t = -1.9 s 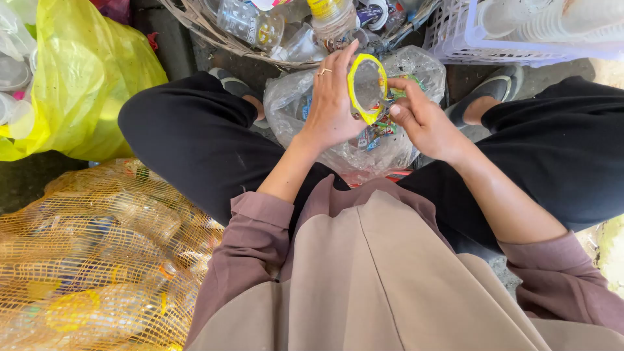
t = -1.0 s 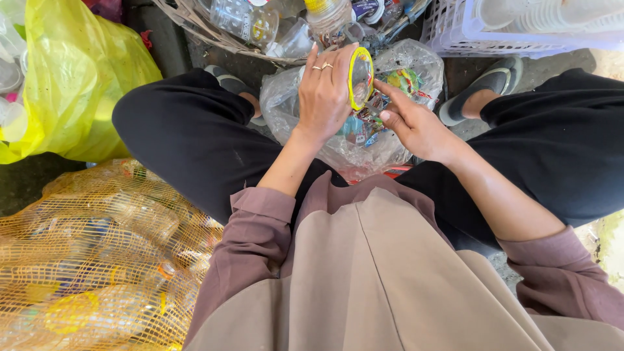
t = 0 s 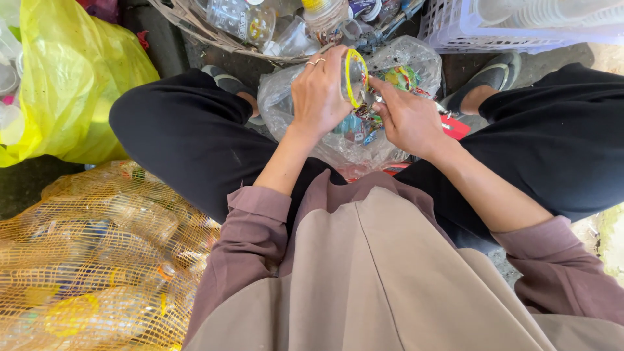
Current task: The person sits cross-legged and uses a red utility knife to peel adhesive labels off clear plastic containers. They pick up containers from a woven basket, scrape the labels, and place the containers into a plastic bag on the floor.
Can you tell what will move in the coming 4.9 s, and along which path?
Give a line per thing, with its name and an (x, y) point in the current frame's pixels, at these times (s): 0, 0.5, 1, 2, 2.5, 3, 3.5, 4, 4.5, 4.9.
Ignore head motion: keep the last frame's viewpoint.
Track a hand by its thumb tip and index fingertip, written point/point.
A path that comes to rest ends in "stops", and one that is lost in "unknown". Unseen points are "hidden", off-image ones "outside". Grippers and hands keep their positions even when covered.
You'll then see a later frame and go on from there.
clear plastic cup with yellow rim: (351, 79) (357, 93) (355, 93) (352, 84) (352, 91) (352, 94) (356, 113) (354, 124) (354, 90) (361, 84)
red utility knife: (449, 124) (454, 117) (459, 108) (462, 117) (458, 109) (465, 111) (476, 103) (474, 93) (427, 110) (403, 104)
left hand: (351, 82)/(344, 48) (371, 111)/(355, 72) (362, 119)/(353, 79) (361, 100)/(348, 58) (357, 118)/(349, 86) (355, 123)/(356, 90) (351, 143)/(368, 114) (340, 137)/(365, 126) (368, 97)/(364, 74) (386, 106)/(364, 70)
right hand: (378, 105)/(373, 80) (381, 105)/(378, 85) (386, 103)/(377, 74) (388, 110)/(374, 84) (383, 110)/(372, 83) (390, 109)/(373, 89) (393, 115)/(377, 91) (391, 108)/(365, 83) (413, 93)/(403, 69) (404, 99)/(397, 73)

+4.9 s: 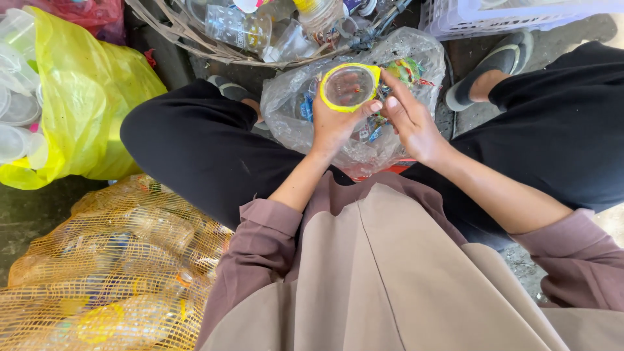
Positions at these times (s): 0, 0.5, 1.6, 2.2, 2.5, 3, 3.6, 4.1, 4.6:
clear plastic cup with yellow rim: (349, 89) (349, 86) (350, 80) (351, 80) (347, 75) (351, 84) (355, 83) (360, 84) (346, 68)
left hand: (376, 108)/(351, 74) (374, 104)/(349, 68) (372, 99)/(354, 62) (368, 96)/(353, 63) (370, 95)/(350, 58) (375, 103)/(352, 62) (371, 107)/(368, 69) (369, 90)/(373, 59) (373, 86)/(342, 47)
right hand: (391, 100)/(383, 74) (381, 101)/(383, 63) (388, 81)/(373, 59) (394, 66)/(387, 86) (384, 83)/(372, 57) (387, 78)/(377, 48) (389, 79)/(392, 71) (395, 64)/(401, 74) (383, 78)/(381, 42)

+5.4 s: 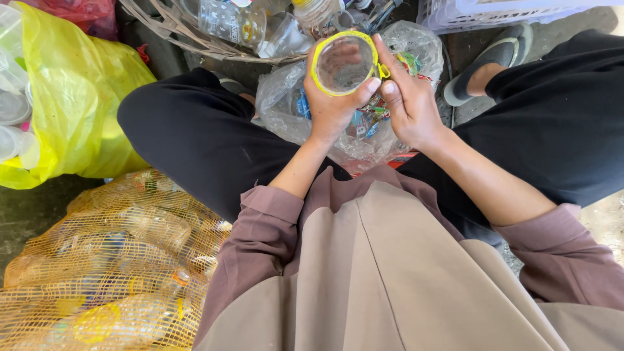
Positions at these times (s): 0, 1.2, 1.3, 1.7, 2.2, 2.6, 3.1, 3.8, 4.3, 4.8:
clear plastic cup with yellow rim: (344, 65) (358, 78) (358, 77) (347, 83) (345, 78) (350, 78) (351, 79) (357, 82) (346, 69) (355, 72)
left hand: (375, 85)/(343, 41) (375, 100)/(358, 51) (372, 97)/(352, 54) (340, 84)/(341, 58) (359, 90)/(341, 54) (367, 95)/(345, 58) (373, 100)/(347, 58) (378, 105)/(359, 66) (363, 84)/(354, 56) (377, 94)/(350, 53)
right hand: (385, 82)/(382, 42) (393, 66)/(378, 37) (396, 58)/(373, 40) (399, 69)/(380, 52) (375, 91)/(377, 50) (383, 77)/(377, 43) (386, 72)/(377, 57) (389, 71)/(384, 68) (388, 73)/(376, 56) (390, 64)/(380, 34)

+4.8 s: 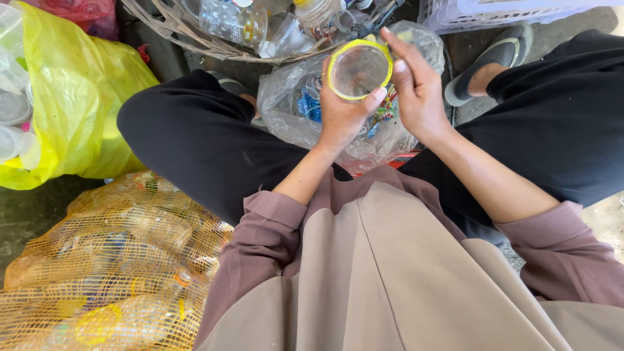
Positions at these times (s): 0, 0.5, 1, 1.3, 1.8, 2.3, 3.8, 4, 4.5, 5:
clear plastic cup with yellow rim: (359, 71) (349, 71) (352, 73) (351, 72) (357, 72) (357, 76) (367, 83) (359, 69) (348, 70) (355, 71)
left hand: (381, 93)/(354, 52) (368, 87)/(346, 50) (376, 89)/(350, 52) (373, 88)/(351, 51) (377, 92)/(362, 53) (371, 94)/(352, 55) (381, 113)/(375, 66) (376, 94)/(356, 52) (369, 92)/(346, 45) (374, 98)/(358, 46)
right hand: (394, 63)/(385, 33) (385, 91)/(384, 55) (394, 76)/(376, 64) (391, 85)/(382, 54) (397, 80)/(383, 53) (400, 67)/(392, 87) (402, 68)/(378, 58) (404, 70)/(386, 50) (400, 73)/(382, 47) (391, 73)/(386, 58)

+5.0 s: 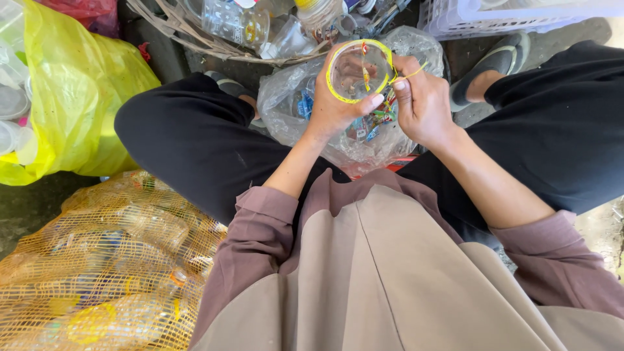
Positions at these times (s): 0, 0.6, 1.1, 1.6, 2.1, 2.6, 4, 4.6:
clear plastic cup with yellow rim: (359, 73) (362, 85) (363, 71) (357, 75) (348, 79) (336, 94) (490, 5) (436, 62)
red utility knife: hidden hidden hidden hidden hidden (433, 120) (596, 15) (525, 56)
left hand: (377, 100)/(362, 48) (372, 115)/(371, 65) (365, 92)/(362, 48) (385, 100)/(362, 52) (376, 104)/(350, 62) (327, 77)/(343, 88) (371, 79)/(366, 57) (390, 85)/(378, 61)
right hand: (396, 76)/(391, 61) (402, 82)/(386, 55) (401, 78)/(399, 48) (392, 87)/(392, 48) (406, 58)/(405, 93) (362, 135)/(352, 94) (540, 8)/outside (482, 60)/(470, 18)

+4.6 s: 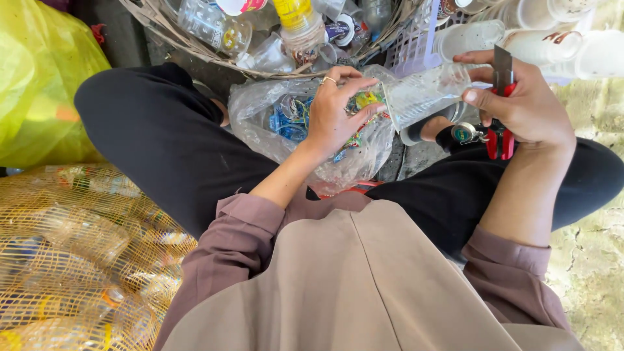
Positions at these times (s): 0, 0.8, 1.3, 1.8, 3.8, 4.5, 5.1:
clear plastic cup with yellow rim: (426, 94) (519, 27) (478, 30) (472, 35) (468, 40) stops
red utility knife: (502, 102) (562, 14) hidden hidden (496, 4) (419, 106) (380, 128)
wide clear cup with white print: (215, 25) (215, 25) (215, 25) (215, 25) outside (283, 20) (336, 140)
small clear cup with yellow scrap: hidden hidden hidden hidden outside (384, 13) (352, 42)
left hand: (382, 107)/(374, 83) (328, 118)/(318, 97) (341, 114)/(333, 77) (349, 120)/(337, 94) outside (288, 74)/outside (338, 183)/(331, 98)
right hand: (466, 99)/(460, 60) (524, 30)/(555, 1) (489, 33)/(509, 8) (485, 43)/(500, 20) outside (384, 38)/(402, 6) (360, 127)/(358, 120)

